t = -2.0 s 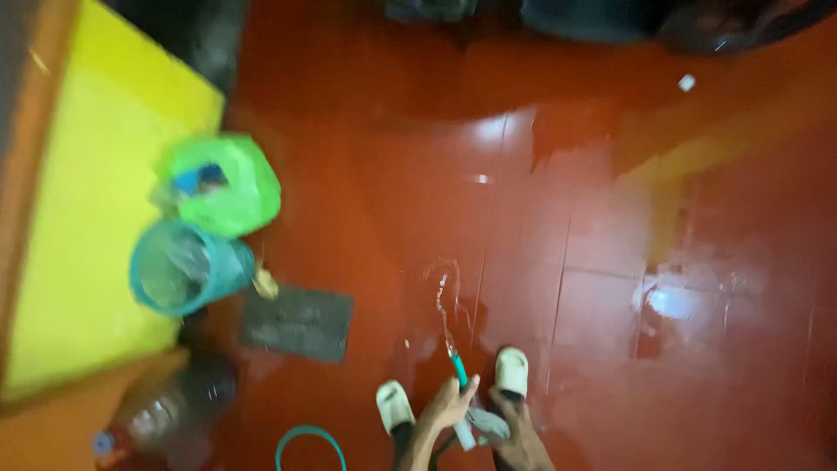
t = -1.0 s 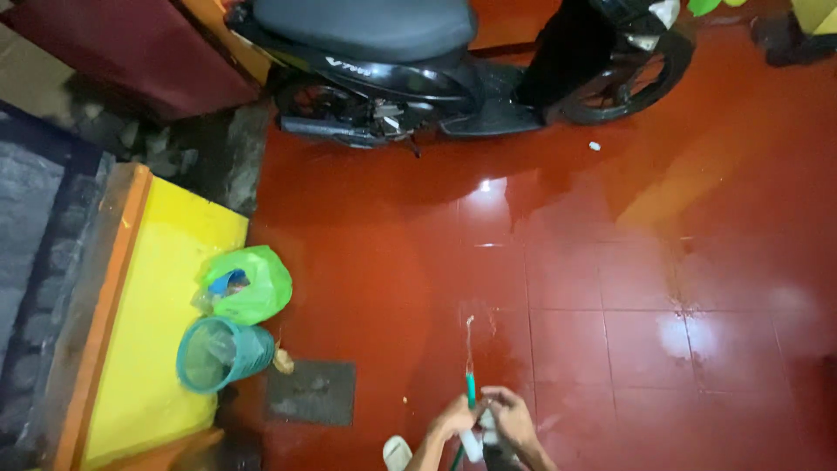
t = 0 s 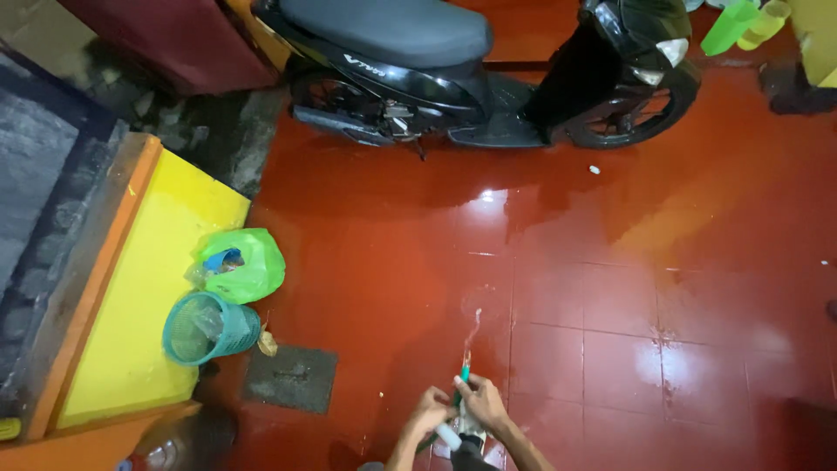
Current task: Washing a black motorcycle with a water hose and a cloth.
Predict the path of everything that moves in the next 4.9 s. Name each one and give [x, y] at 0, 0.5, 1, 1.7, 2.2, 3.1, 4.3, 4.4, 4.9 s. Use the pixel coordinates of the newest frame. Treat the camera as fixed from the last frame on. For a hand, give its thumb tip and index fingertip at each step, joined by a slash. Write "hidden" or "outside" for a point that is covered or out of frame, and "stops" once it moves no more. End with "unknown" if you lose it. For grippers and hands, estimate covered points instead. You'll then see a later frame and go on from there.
teal water hose: [459, 392] [440, 378] [416, 359] [400, 265] [461, 215] [491, 141] [488, 146] [490, 150] [475, 179]
white cloth: [469, 424] [465, 349] [458, 289] [447, 191] [512, 164] [553, 74] [546, 82] [553, 86] [523, 117]
small white bottle: [449, 437] [421, 450] outside [395, 401] [418, 309] hidden hidden hidden hidden
left hand: [457, 413]/[448, 401] [423, 432]/[422, 433] [409, 455]/[409, 446] [401, 383]/[402, 366] [446, 284]/[432, 263] [453, 212]/[454, 214] [448, 213]/[448, 218] [450, 212]/[450, 216] [424, 249]/[424, 247]
right hand: [458, 381]/[455, 390] [463, 313]/[470, 305] [459, 255]/[476, 237] [450, 154]/[462, 142] [519, 121]/[530, 118] [554, 28]/[565, 22] [541, 43]/[551, 35] [551, 46]/[561, 37] [509, 83]/[516, 75]

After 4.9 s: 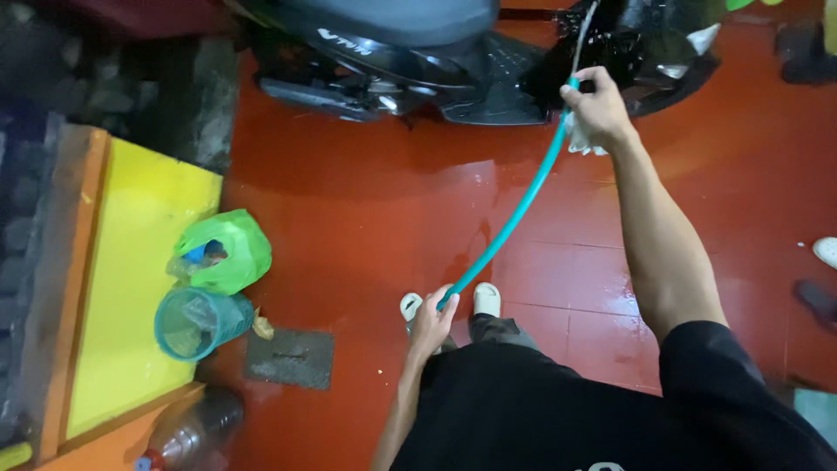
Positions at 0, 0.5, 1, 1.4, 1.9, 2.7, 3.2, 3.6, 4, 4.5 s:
teal water hose: [518, 216] [400, 236] [367, 240] [416, 233] [383, 204] [351, 220] [369, 207] [359, 205] [398, 192] [419, 190]
white cloth: [581, 137] [415, 158] [378, 163] [453, 176] [407, 173] [353, 190] [377, 170] [362, 174] [415, 167] [438, 163]
small white bottle: hidden hidden hidden hidden hidden [366, 318] [373, 307] [373, 312] [385, 296] [404, 290]
left hand: [455, 299]/[451, 289] [376, 340]/[377, 330] [350, 342]/[354, 334] [377, 313]/[370, 312] [382, 246]/[377, 245] [357, 257]/[378, 273] [367, 243]/[388, 258] [364, 243]/[386, 258] [386, 229]/[402, 249] [408, 227]/[423, 242]
right hand: [568, 91]/[577, 80] [378, 124]/[382, 110] [341, 130]/[344, 120] [423, 139]/[433, 128] [374, 131]/[382, 117] [309, 168]/[310, 150] [337, 135]/[341, 116] [320, 140]/[320, 123] [389, 119]/[397, 106] [410, 115]/[419, 104]

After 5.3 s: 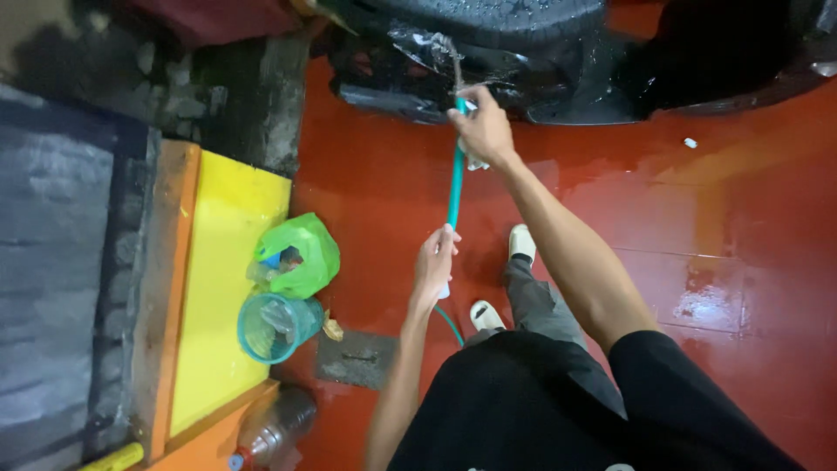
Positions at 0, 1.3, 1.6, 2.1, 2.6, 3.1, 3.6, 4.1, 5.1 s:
teal water hose: [455, 194] [513, 71] [430, 67] [369, 94] [414, 114] [475, 116] [495, 116] [455, 105] [447, 78]
white cloth: [475, 158] [548, 64] [451, 52] [378, 73] [431, 95] [503, 109] [515, 104] [474, 95] [464, 111]
small white bottle: [443, 289] [455, 147] [397, 150] [363, 169] [377, 189] [417, 181] [444, 186] [416, 171] [405, 152]
left hand: [445, 227]/[457, 242] [488, 89]/[484, 125] [417, 93]/[421, 129] [367, 115]/[380, 149] [400, 139]/[400, 169] [450, 131]/[439, 161] [480, 135]/[465, 165] [450, 121]/[442, 156] [434, 103]/[431, 130]
right hand: [451, 117]/[458, 98] [543, 10]/[539, 33] [433, 6]/[435, 24] [356, 33]/[366, 47] [418, 49]/[424, 66] [500, 66]/[495, 81] [518, 57]/[507, 76] [479, 46]/[467, 67] [474, 99]/[473, 119]

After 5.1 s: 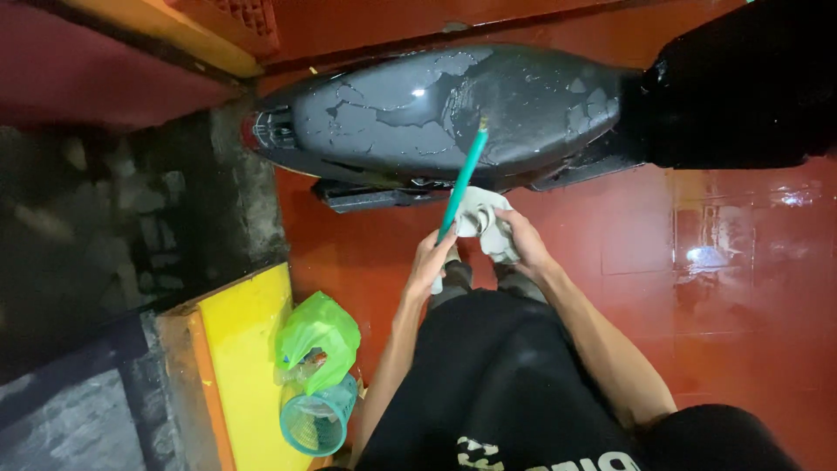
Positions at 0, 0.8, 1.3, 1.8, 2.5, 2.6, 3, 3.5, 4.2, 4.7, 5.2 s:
teal water hose: [459, 190] [467, 185] [465, 181] [465, 179] [477, 174] [478, 173] [476, 172] [477, 177] [485, 172] stops
white cloth: [487, 220] [473, 233] [488, 228] [527, 228] [680, 192] [673, 204] [654, 276] [642, 215] [621, 260] hidden hidden
small white bottle: [437, 284] [441, 277] [449, 273] [447, 269] [451, 264] [452, 264] [451, 261] [451, 262] [453, 263] [460, 259] [452, 261]
left hand: [456, 228]/[455, 244] [467, 226]/[462, 236] [464, 216]/[460, 238] [462, 214]/[462, 234] [467, 209]/[466, 233] [467, 208]/[466, 231] [468, 205]/[465, 230] [469, 207]/[467, 232] stops
right hand: [495, 208]/[495, 217] [478, 224]/[478, 215] [518, 204]/[520, 200] [542, 223]/[552, 222] [708, 211]/[710, 220] [671, 251]/[696, 271] [667, 257]/[672, 261] [724, 215]/[723, 231] [657, 251]/[661, 256] unknown

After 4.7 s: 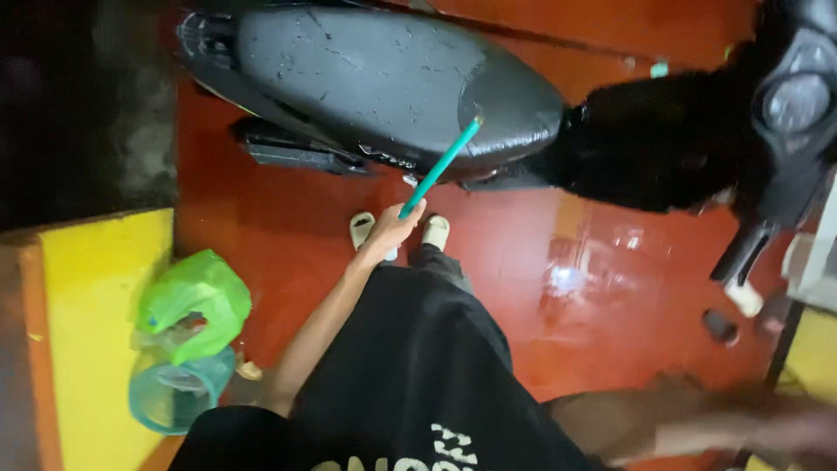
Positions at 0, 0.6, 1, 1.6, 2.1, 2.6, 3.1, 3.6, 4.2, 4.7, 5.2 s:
teal water hose: [435, 173] [435, 177] [422, 197] [393, 185] [357, 177] [401, 192] [388, 206] [457, 217] [443, 249] [372, 256] [327, 254]
small white bottle: [391, 254] [385, 255] [369, 248] [347, 254] [325, 261] [350, 272] [346, 289] [387, 282] [378, 321] [323, 339] hidden
left hand: [420, 205]/[412, 228] [419, 206]/[411, 227] [418, 222]/[403, 225] [388, 209]/[366, 234] [357, 203]/[348, 238] [383, 216]/[373, 256] [380, 233]/[371, 270] [439, 245]/[421, 265] [425, 277]/[407, 298] [361, 287]/[353, 307] [289, 362]/[280, 338]

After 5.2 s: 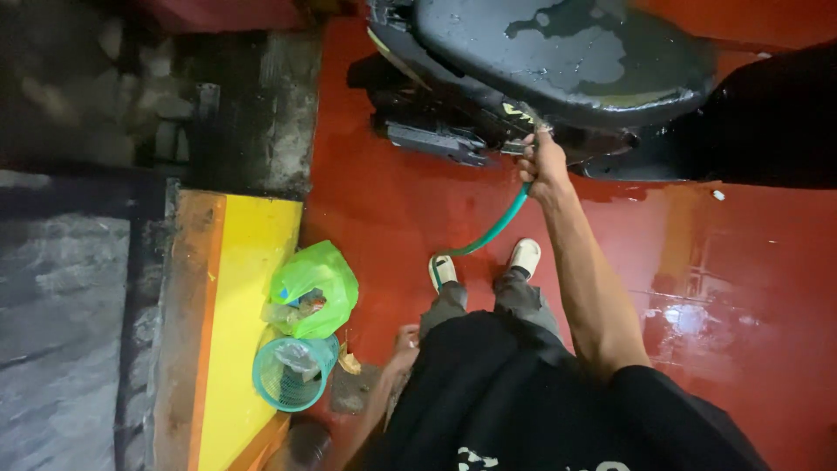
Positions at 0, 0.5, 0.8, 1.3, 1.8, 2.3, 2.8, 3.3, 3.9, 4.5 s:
teal water hose: [498, 226] [476, 219] [467, 218] [471, 219] [475, 224] [482, 222] [554, 209] [639, 213] [526, 236] [414, 240]
left hand: [421, 337]/[414, 313] [417, 345]/[418, 349] [416, 345]/[421, 339] [417, 347]/[424, 328] [412, 323]/[415, 323] [428, 276]/[418, 256] [541, 235]/[521, 244] [541, 248]/[531, 259] [443, 269]/[429, 289] [349, 296]/[346, 312]
right hand: [540, 128]/[529, 138] [517, 118]/[507, 127] [501, 110]/[489, 123] [504, 118]/[493, 128] [513, 124]/[498, 135] [521, 126]/[509, 134] [612, 135]/[598, 138] outside/[812, 105] [612, 131]/[605, 135] [450, 113]/[440, 129]

